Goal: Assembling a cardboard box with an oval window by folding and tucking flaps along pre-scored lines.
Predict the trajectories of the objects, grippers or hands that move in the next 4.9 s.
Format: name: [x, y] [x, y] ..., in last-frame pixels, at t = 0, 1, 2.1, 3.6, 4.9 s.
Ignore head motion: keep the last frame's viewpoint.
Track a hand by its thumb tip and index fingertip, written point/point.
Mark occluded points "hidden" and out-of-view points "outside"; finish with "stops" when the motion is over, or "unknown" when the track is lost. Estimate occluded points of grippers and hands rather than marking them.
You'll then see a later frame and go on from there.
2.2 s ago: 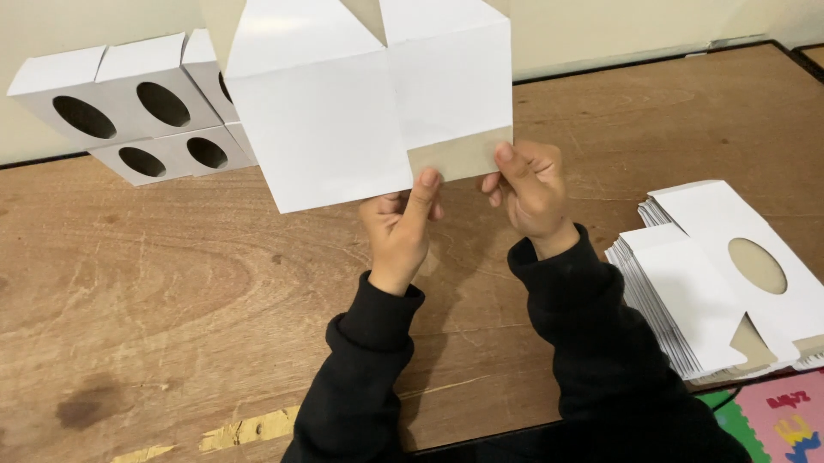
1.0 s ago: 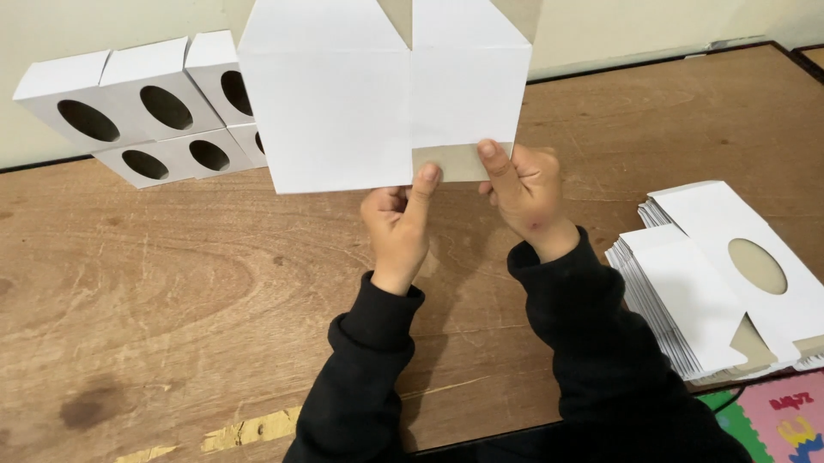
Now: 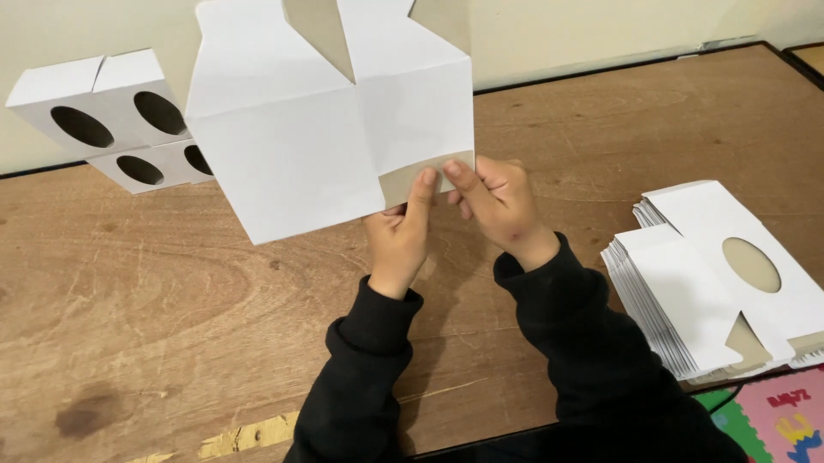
flat white cardboard box blank: [341, 123] [346, 125] [418, 87] [431, 88] [454, 133]
left hand: [434, 170]/[442, 193] [413, 175]/[440, 204] [434, 178]/[455, 208] [370, 173]/[383, 170] [377, 171]/[386, 150]
right hand: [447, 164]/[448, 202] [468, 152]/[464, 198] [492, 141]/[488, 188] [497, 137]/[480, 150] [421, 187]/[425, 193]

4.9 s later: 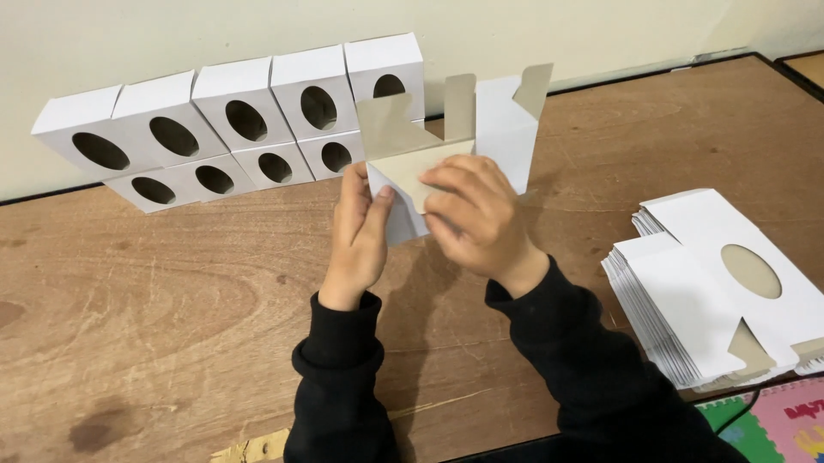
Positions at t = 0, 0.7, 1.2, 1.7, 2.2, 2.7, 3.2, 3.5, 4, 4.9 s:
flat white cardboard box blank: [451, 152] [439, 207] [441, 229] [437, 229] [439, 232] [440, 234] [441, 237] [439, 235] [438, 230] [434, 229]
left hand: [379, 188]/[387, 168] [401, 218]/[395, 210] [429, 226]/[429, 230] [431, 226]/[415, 247] [438, 229]/[407, 248] [430, 231]/[405, 248] [429, 235]/[407, 249] [431, 233]/[398, 246] [430, 234]/[408, 234] [439, 238]/[433, 227]
right hand: [421, 202]/[425, 209] [453, 224]/[456, 170] [449, 224]/[466, 232] [440, 238]/[441, 235] [439, 241]/[441, 241] [437, 258]/[438, 251] [434, 261]/[437, 248] [440, 263]/[440, 250] [440, 243]/[433, 229] [456, 225]/[454, 227]

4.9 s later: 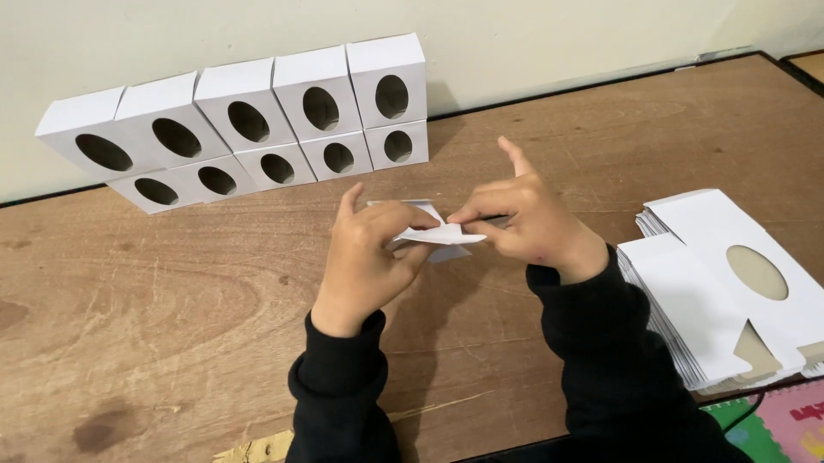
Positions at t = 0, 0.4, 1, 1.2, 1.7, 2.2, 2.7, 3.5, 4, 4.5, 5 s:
flat white cardboard box blank: [438, 233] [443, 239] [439, 233] [438, 233] [445, 226] [451, 231] [446, 239] [450, 240] [435, 223] [410, 181] [425, 162]
left hand: [443, 242]/[437, 231] [440, 237]/[429, 234] [419, 226]/[402, 236] [420, 222]/[407, 230] [439, 226]/[417, 247] [449, 238]/[434, 243] [442, 231]/[427, 234] [450, 243]/[427, 212] [404, 211]/[379, 181] [312, 175]/[284, 157] [340, 167]/[283, 149]
right hand: [460, 228]/[458, 230] [459, 233]/[447, 233] [462, 232]/[449, 224] [463, 232]/[451, 224] [460, 236]/[465, 226] [456, 239]/[455, 235] [447, 238]/[451, 232] [464, 247]/[452, 211] [465, 221]/[471, 147] [497, 176]/[483, 199] [474, 191]/[498, 159]

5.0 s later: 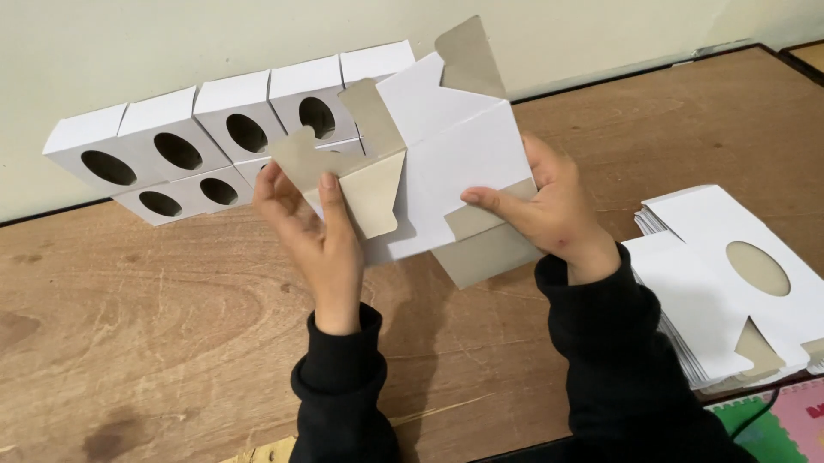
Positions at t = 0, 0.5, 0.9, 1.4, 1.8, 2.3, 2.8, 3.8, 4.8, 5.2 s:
flat white cardboard box blank: [412, 167] [410, 186] [414, 197] [427, 202] [424, 201] [426, 208] [424, 214] [431, 226] [432, 225] [425, 221]
left hand: [329, 175]/[272, 159] [372, 195]/[373, 197] [392, 197]/[367, 223] [422, 209]/[388, 220] [408, 199]/[384, 221] [395, 202]/[375, 222] [420, 213]/[372, 250] [416, 216]/[383, 238] [394, 220]/[403, 226] [391, 221]/[391, 218]
right hand: [461, 195]/[485, 161] [463, 226]/[484, 169] [462, 211]/[492, 144] [453, 208]/[465, 126] [484, 180]/[476, 195] [459, 224]/[457, 195] [447, 222]/[496, 164] [464, 230]/[450, 200] [440, 213]/[478, 189] [467, 193]/[495, 160]

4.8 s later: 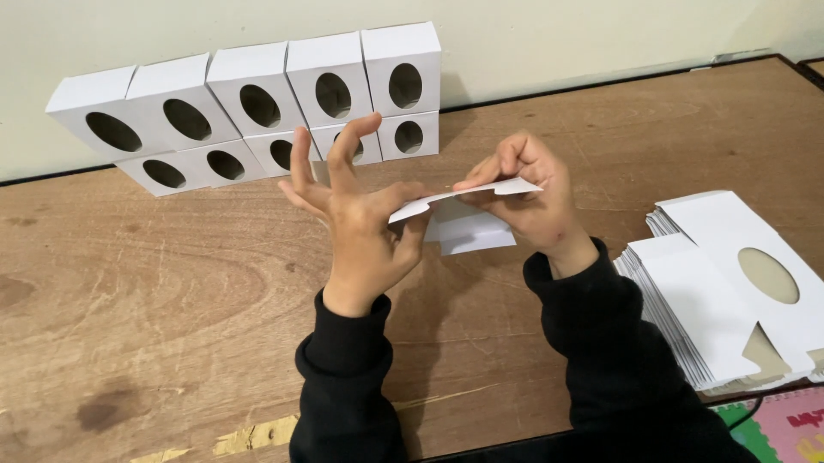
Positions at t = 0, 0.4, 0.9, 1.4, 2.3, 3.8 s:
flat white cardboard box blank: [457, 210] [451, 206] [462, 213] [464, 214] [452, 204] [426, 147]
left hand: [419, 203]/[428, 209] [417, 203]/[417, 200] [436, 199]/[437, 210] [439, 204]/[432, 220] [430, 195]/[419, 207] [370, 162]/[337, 153]
right hand: [466, 199]/[507, 175] [494, 179]/[527, 147] [473, 208]/[465, 200] [462, 209]/[461, 199] [493, 188]/[497, 203] [492, 192]/[503, 139]

